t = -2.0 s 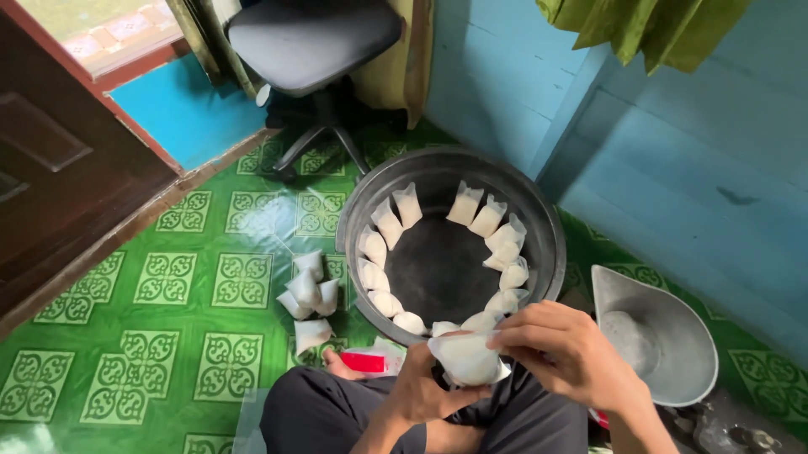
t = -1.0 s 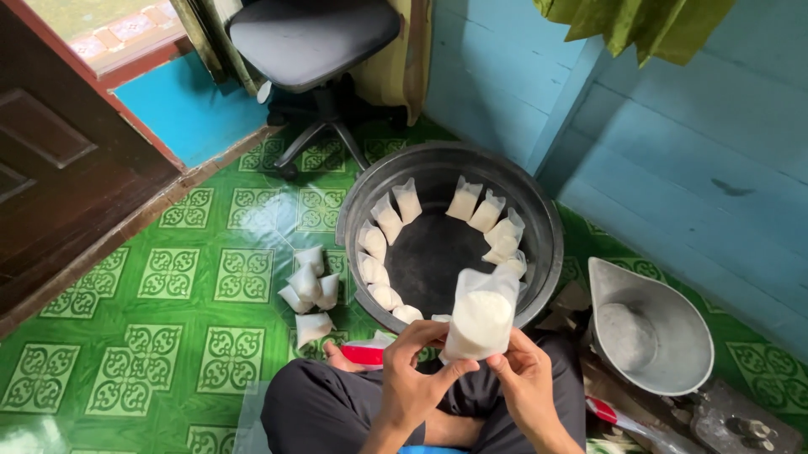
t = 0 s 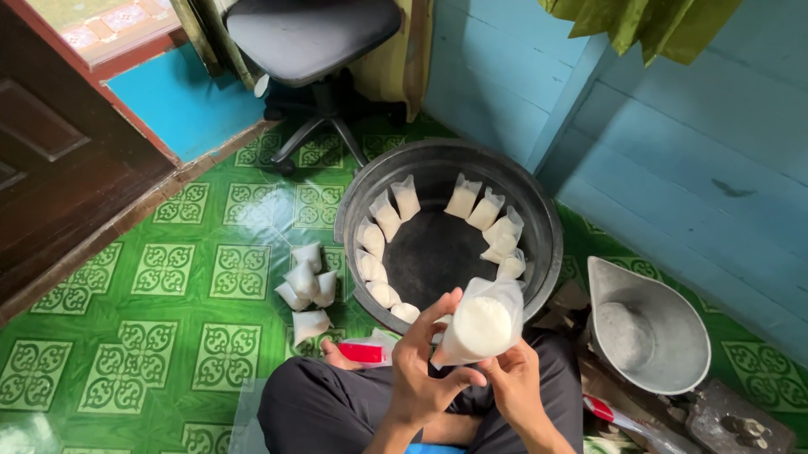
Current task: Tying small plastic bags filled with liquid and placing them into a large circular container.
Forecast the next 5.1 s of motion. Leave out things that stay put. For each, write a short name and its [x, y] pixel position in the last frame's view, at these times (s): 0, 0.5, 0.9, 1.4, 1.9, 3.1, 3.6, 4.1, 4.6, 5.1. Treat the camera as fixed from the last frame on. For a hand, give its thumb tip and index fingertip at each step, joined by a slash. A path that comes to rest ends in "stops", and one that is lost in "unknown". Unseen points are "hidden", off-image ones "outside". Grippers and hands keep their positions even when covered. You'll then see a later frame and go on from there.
small clear plastic bag with white contents: [481, 324] [473, 334] [460, 346] [450, 341] [461, 360] [457, 388] [468, 426] [485, 439] [478, 382] [456, 348]
left hand: [483, 378]/[449, 298] [483, 390]/[454, 303] [482, 375]/[459, 309] [487, 359]/[463, 312] [494, 393]/[485, 341] [489, 403]/[460, 407] [502, 442]/[483, 448] [497, 439]/[459, 449] [510, 391]/[498, 399] [481, 358]/[432, 337]
right hand: [480, 355]/[479, 328] [478, 363]/[476, 330] [469, 380]/[461, 337] [481, 370]/[456, 320] [494, 389]/[485, 363] [442, 374]/[484, 366] [471, 421]/[511, 416] [494, 433]/[545, 423] [567, 385]/[496, 304] unknown

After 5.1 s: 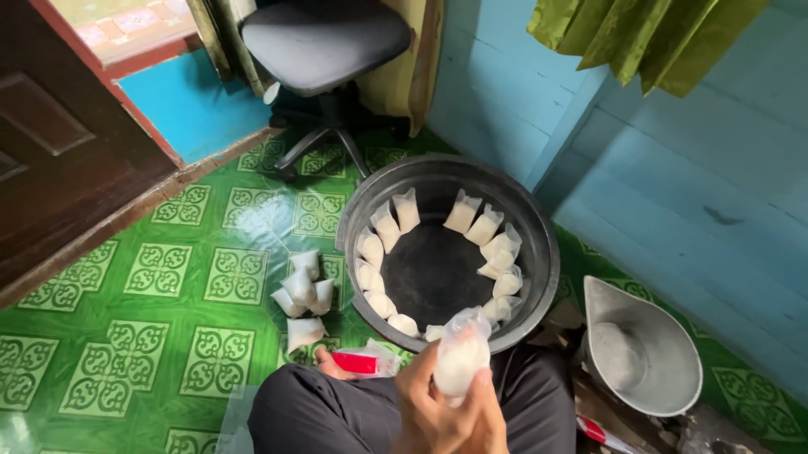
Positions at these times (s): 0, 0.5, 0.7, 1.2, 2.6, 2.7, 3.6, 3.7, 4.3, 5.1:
small clear plastic bag with white contents: [461, 358] [461, 387] [458, 390] [463, 380] [470, 387] [466, 378] [455, 347] [453, 345] [457, 354] [463, 349]
left hand: [485, 369]/[437, 346] [492, 435]/[490, 379] [493, 412]/[470, 392] [494, 397]/[478, 384] [501, 398]/[480, 392] [495, 388]/[469, 384] [450, 332]/[448, 330] [441, 336]/[442, 328] [447, 355]/[443, 342] [440, 344]/[439, 346]

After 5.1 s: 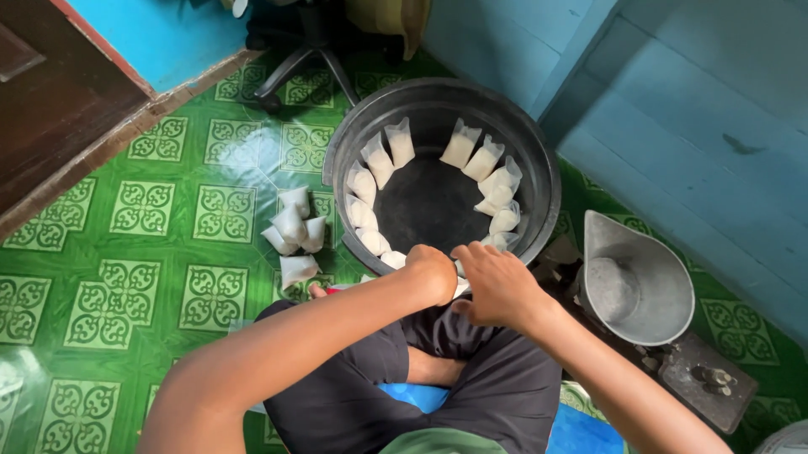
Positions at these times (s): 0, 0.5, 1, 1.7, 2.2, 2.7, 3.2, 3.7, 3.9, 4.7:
small clear plastic bag with white contents: [460, 285] [456, 294] [452, 303] [464, 329] [467, 323] [468, 318] [468, 305] [472, 306] [470, 319] [466, 337]
left hand: [435, 281]/[435, 283] [432, 302]/[438, 296] [427, 326]/[443, 315] [431, 328]/[430, 331] [445, 325]/[436, 325] [454, 308]/[445, 316] [446, 318]/[453, 330] [454, 302]/[445, 318] [453, 314]/[445, 325] [440, 334]/[434, 346]
right hand: [457, 312]/[459, 258] [458, 306]/[464, 295] [467, 306]/[474, 314] [476, 312]/[510, 325] [487, 324]/[498, 319] [475, 321]/[481, 292] [491, 311]/[490, 308] [489, 316]/[496, 320] [492, 311]/[494, 313] [483, 336]/[498, 351]

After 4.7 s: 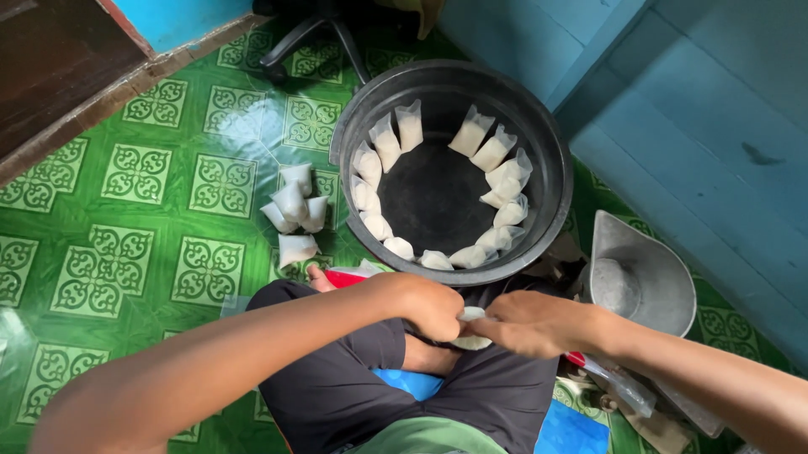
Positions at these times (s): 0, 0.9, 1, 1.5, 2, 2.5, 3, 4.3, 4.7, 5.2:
small clear plastic bag with white contents: [472, 329] [483, 338] [480, 343] [479, 365] [482, 361] [489, 377] [475, 345] [718, 370] [495, 355] [512, 337]
left hand: [448, 325]/[439, 336] [437, 350]/[439, 357] [440, 349]/[434, 357] [448, 355]/[448, 373] [489, 352]/[460, 389] [489, 351]/[474, 384] [469, 329]/[474, 352] [709, 447]/[638, 397] [482, 301]/[465, 321] [489, 309]/[462, 319]
right hand: [490, 329]/[503, 345] [518, 346]/[532, 349] [526, 340]/[521, 339] [474, 348]/[532, 361] [473, 353]/[536, 366] [488, 352]/[515, 383] [492, 354]/[503, 354] [582, 350]/[572, 365] [529, 293]/[533, 290] [529, 314]/[570, 320]

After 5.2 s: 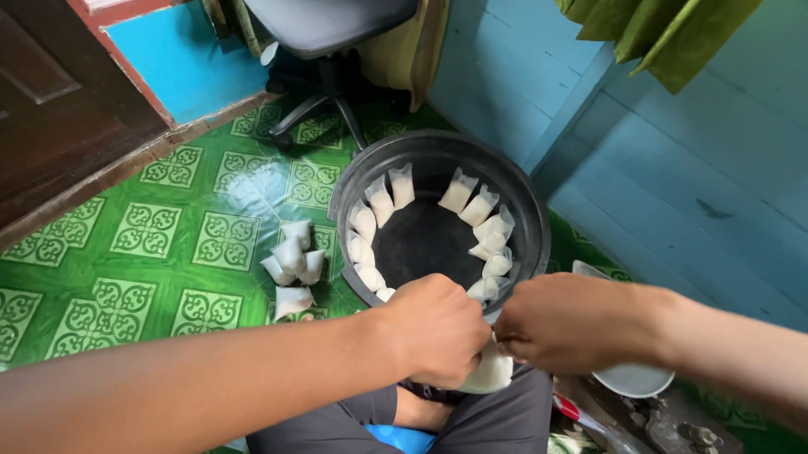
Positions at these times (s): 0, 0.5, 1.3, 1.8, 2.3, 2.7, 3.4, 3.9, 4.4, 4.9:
small clear plastic bag with white contents: [489, 370] [439, 312] [466, 323] [436, 328] [434, 321] [434, 326] [438, 329] stops
left hand: [468, 344]/[444, 355] [462, 298]/[445, 303] [433, 318]/[426, 334] [420, 321]/[417, 332] [422, 315]/[424, 328] [427, 318]/[431, 322] [438, 319]/[441, 322] [446, 316]/[441, 317] [446, 315]/[433, 309] [439, 309]/[425, 300]
right hand: [501, 346]/[538, 351] [472, 295]/[476, 308] [487, 307]/[490, 316] [448, 322]/[451, 333] [447, 313]/[458, 327] [449, 314]/[453, 330] [448, 318]/[444, 317] [441, 312]/[445, 308] [451, 308]/[451, 301] [448, 314]/[445, 316]

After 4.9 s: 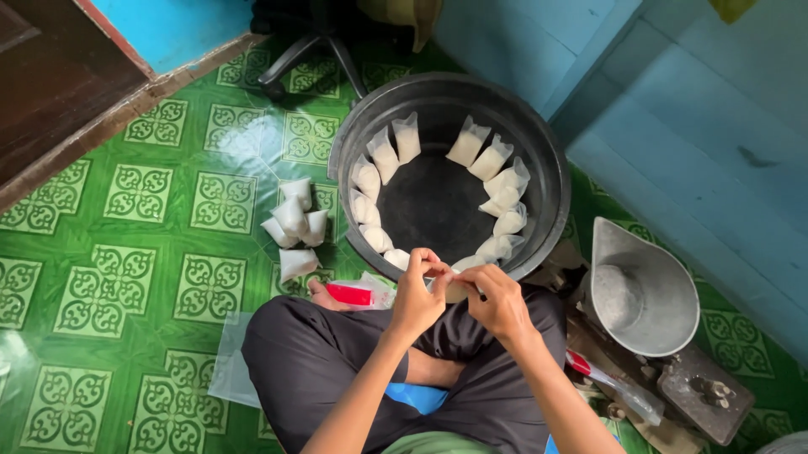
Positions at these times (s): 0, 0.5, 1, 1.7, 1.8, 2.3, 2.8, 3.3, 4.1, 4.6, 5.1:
left hand: [451, 274]/[436, 264] [452, 277]/[453, 266] [452, 275]/[449, 271] [451, 291]/[448, 263] [453, 290]/[452, 277] [453, 281]/[442, 285] [452, 278]/[436, 284] [456, 280]/[445, 286] [461, 280]/[448, 279] [458, 286]/[444, 253] [447, 287]/[436, 251]
right hand: [461, 279]/[458, 281] [458, 281]/[465, 283] [461, 275]/[462, 279] [468, 278]/[458, 282] [465, 283]/[459, 283] [468, 287]/[466, 293] [473, 281]/[478, 294] [461, 276]/[470, 290] [456, 279]/[461, 273] [447, 275]/[449, 277] [457, 277]/[452, 281]

